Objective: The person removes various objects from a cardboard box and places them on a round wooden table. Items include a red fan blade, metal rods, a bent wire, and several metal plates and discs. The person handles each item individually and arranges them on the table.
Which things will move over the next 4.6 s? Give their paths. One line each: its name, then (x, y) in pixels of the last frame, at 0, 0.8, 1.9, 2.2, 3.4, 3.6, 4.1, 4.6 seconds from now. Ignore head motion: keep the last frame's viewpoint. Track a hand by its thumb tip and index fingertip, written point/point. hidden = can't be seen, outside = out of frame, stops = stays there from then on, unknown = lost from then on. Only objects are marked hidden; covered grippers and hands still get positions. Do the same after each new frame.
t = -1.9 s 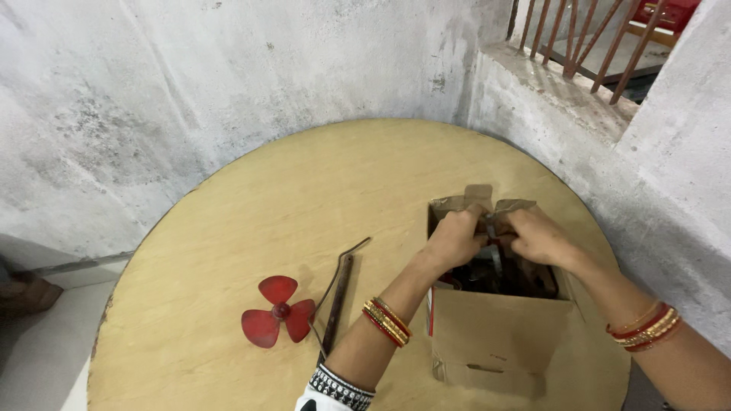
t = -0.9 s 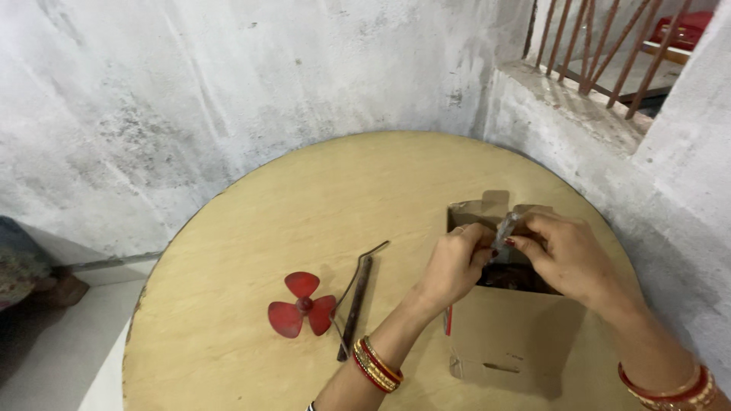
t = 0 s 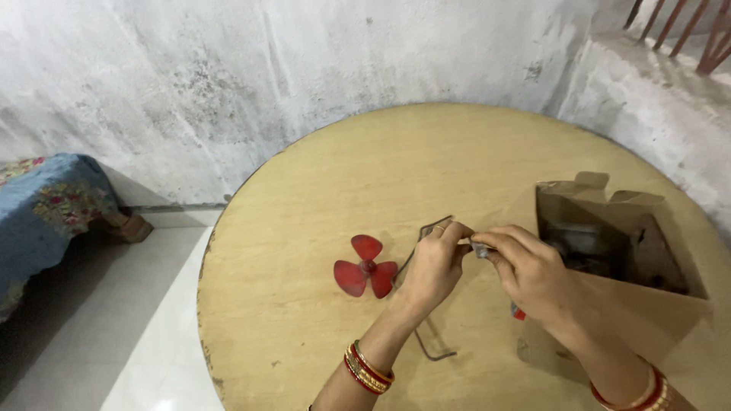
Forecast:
narrow gray metal bar: (480, 248) (428, 264) (419, 275) (420, 276) (417, 263) stops
left hand: (464, 247)/(469, 234) (424, 275)/(427, 255) (409, 281)/(418, 269) (411, 277)/(419, 268) (459, 281)/(459, 260) (485, 279)/(489, 259) (569, 251)/(581, 232) (574, 236)/(576, 218)
right hand: (486, 253)/(479, 235) (446, 280)/(432, 271) (430, 298)/(420, 287) (437, 289)/(425, 279) (476, 286)/(466, 261) (509, 278)/(502, 258) (612, 241)/(598, 221) (610, 231)/(589, 214)

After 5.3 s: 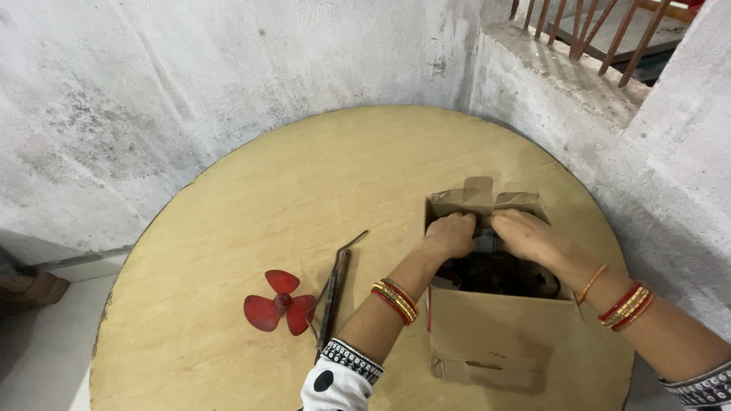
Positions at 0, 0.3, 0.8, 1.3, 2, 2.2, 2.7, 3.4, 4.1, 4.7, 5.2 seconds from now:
small gray square metal plate: (487, 241) (487, 241) (487, 241) (484, 244) (482, 248) (484, 246) (489, 222) (492, 210) (478, 215) (411, 235) (338, 259)
left hand: (467, 239)/(468, 228) (466, 238)/(468, 225) (463, 245)/(467, 234) (459, 257)/(465, 253) (467, 254)/(469, 235) (468, 249)/(468, 230) (479, 225)/(475, 194) (468, 223)/(467, 184) (443, 230)/(441, 200) (378, 242)/(369, 210) (311, 262)/(303, 235)
right hand: (508, 234)/(492, 228) (507, 236)/(486, 226) (511, 242)/(496, 237) (505, 254)/(490, 253) (501, 249)/(491, 244) (504, 242)/(493, 235) (504, 210)/(498, 199) (524, 197)/(521, 189) (527, 204)/(526, 200) (459, 228)/(457, 225) (384, 260)/(376, 248)

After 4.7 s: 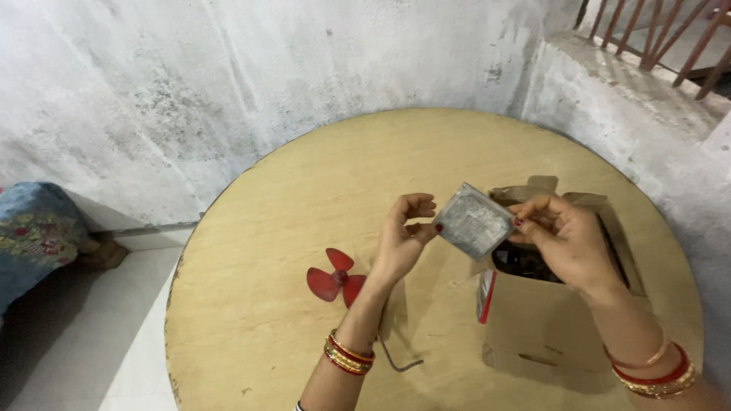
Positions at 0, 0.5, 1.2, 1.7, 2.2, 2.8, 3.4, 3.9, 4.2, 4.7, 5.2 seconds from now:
small gray square metal plate: (474, 221) (398, 242) (406, 273) (410, 279) (407, 281) stops
left hand: (436, 229)/(430, 198) (368, 243)/(363, 218) (386, 271)/(383, 254) (391, 281)/(390, 262) (385, 273)/(386, 257) (391, 263)/(380, 238) (453, 248)/(444, 217) (543, 233)/(547, 202) (546, 242)/(543, 212) (546, 242)/(538, 212) (530, 247)/(530, 220)
right hand: (519, 220)/(518, 217) (437, 248)/(431, 236) (425, 272)/(421, 258) (427, 273)/(421, 261) (427, 276)/(419, 258) (414, 279)/(407, 242) (481, 261)/(463, 223) (588, 234)/(580, 215) (580, 246)/(571, 223) (570, 248)/(560, 222) (551, 252)/(543, 236)

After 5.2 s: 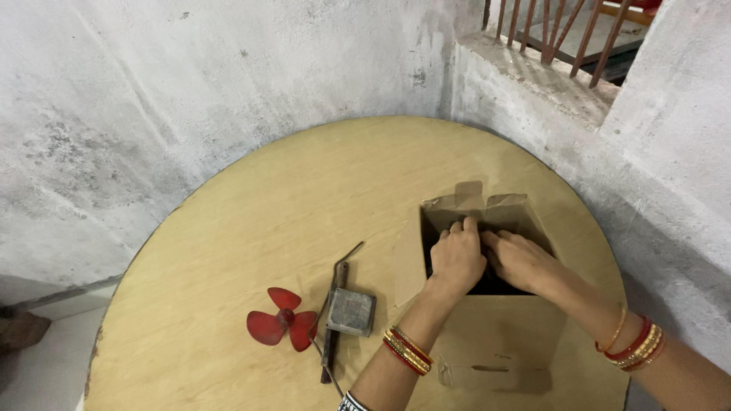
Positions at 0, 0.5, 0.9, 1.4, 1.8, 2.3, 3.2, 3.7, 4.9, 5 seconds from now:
rusty embossed square plate: hidden (495, 242) (502, 238) (502, 223) (504, 219) (481, 212) (335, 247) (323, 249) (361, 259) (361, 259)
left hand: (473, 256)/(470, 229) (473, 249)/(469, 227) (473, 239)/(468, 210) (463, 223)/(460, 220) (470, 235)/(458, 209) (433, 238)/(420, 193) (317, 259)/(308, 231) (315, 259)/(304, 245) (333, 268)/(328, 261) (333, 269)/(325, 262)
right hand: (494, 257)/(485, 242) (495, 261)/(489, 243) (519, 236)/(504, 200) (542, 229)/(535, 184) (560, 234)/(560, 193) (540, 239)/(540, 194) (369, 265)/(359, 238) (353, 264)/(348, 266) (376, 288)/(365, 279) (386, 285)/(362, 272)

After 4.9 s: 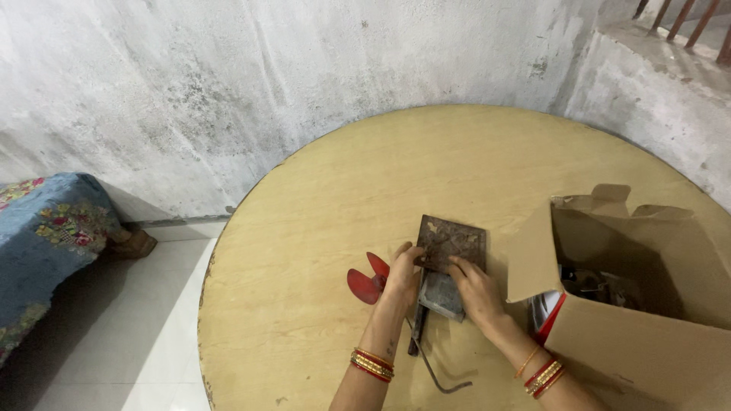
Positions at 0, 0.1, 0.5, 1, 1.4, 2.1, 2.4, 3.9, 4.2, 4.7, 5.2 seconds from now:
round metal cutting disc: hidden hidden hidden hidden hidden hidden hidden (576, 282) (585, 270) (602, 235) (601, 227)
left hand: (420, 249)/(411, 242) (421, 250)/(409, 242) (425, 250)/(409, 236) (439, 254)/(427, 234) (472, 258)/(459, 226) (571, 238)/(556, 202) (576, 246)/(572, 227) (544, 269)/(542, 264) (564, 243)/(558, 238) (587, 206)/(578, 203) (575, 208)/(576, 200)
right hand: (461, 278)/(451, 266) (472, 277)/(448, 259) (442, 281)/(435, 257) (456, 289)/(454, 262) (513, 287)/(515, 253) (626, 248)/(615, 223) (609, 260)/(596, 240) (603, 282)/(593, 283) (592, 249)/(582, 242) (612, 209)/(610, 197) (621, 204)/(627, 185)

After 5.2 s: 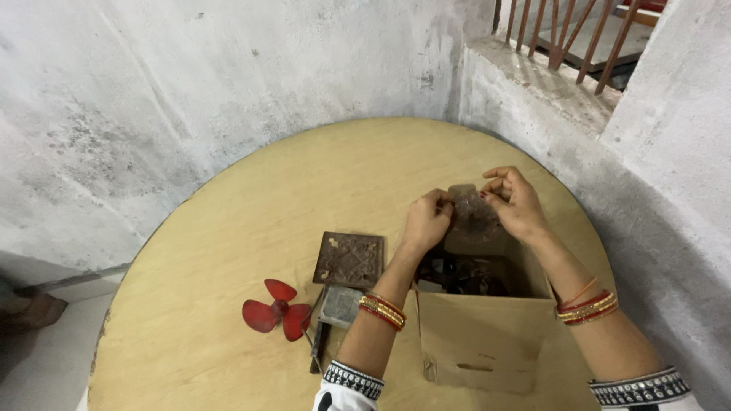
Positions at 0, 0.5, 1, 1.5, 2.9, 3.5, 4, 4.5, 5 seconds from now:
round metal cutting disc: (472, 218) (476, 224) (415, 235) (339, 269) (320, 280) (307, 281) stops
left hand: (448, 204)/(449, 197) (445, 211)/(449, 202) (381, 224)/(388, 215) (314, 259)/(323, 245) (308, 292)/(314, 281) (312, 291)/(306, 264) (334, 282)/(331, 246) (401, 261)/(403, 226) (433, 246)/(442, 211)
right hand: (484, 195)/(486, 178) (492, 196)/(497, 173) (434, 211)/(435, 192) (359, 260)/(353, 239) (341, 293)/(331, 282) (333, 290)/(323, 268) (353, 281)/(343, 254) (433, 247)/(428, 221) (476, 243)/(460, 216)

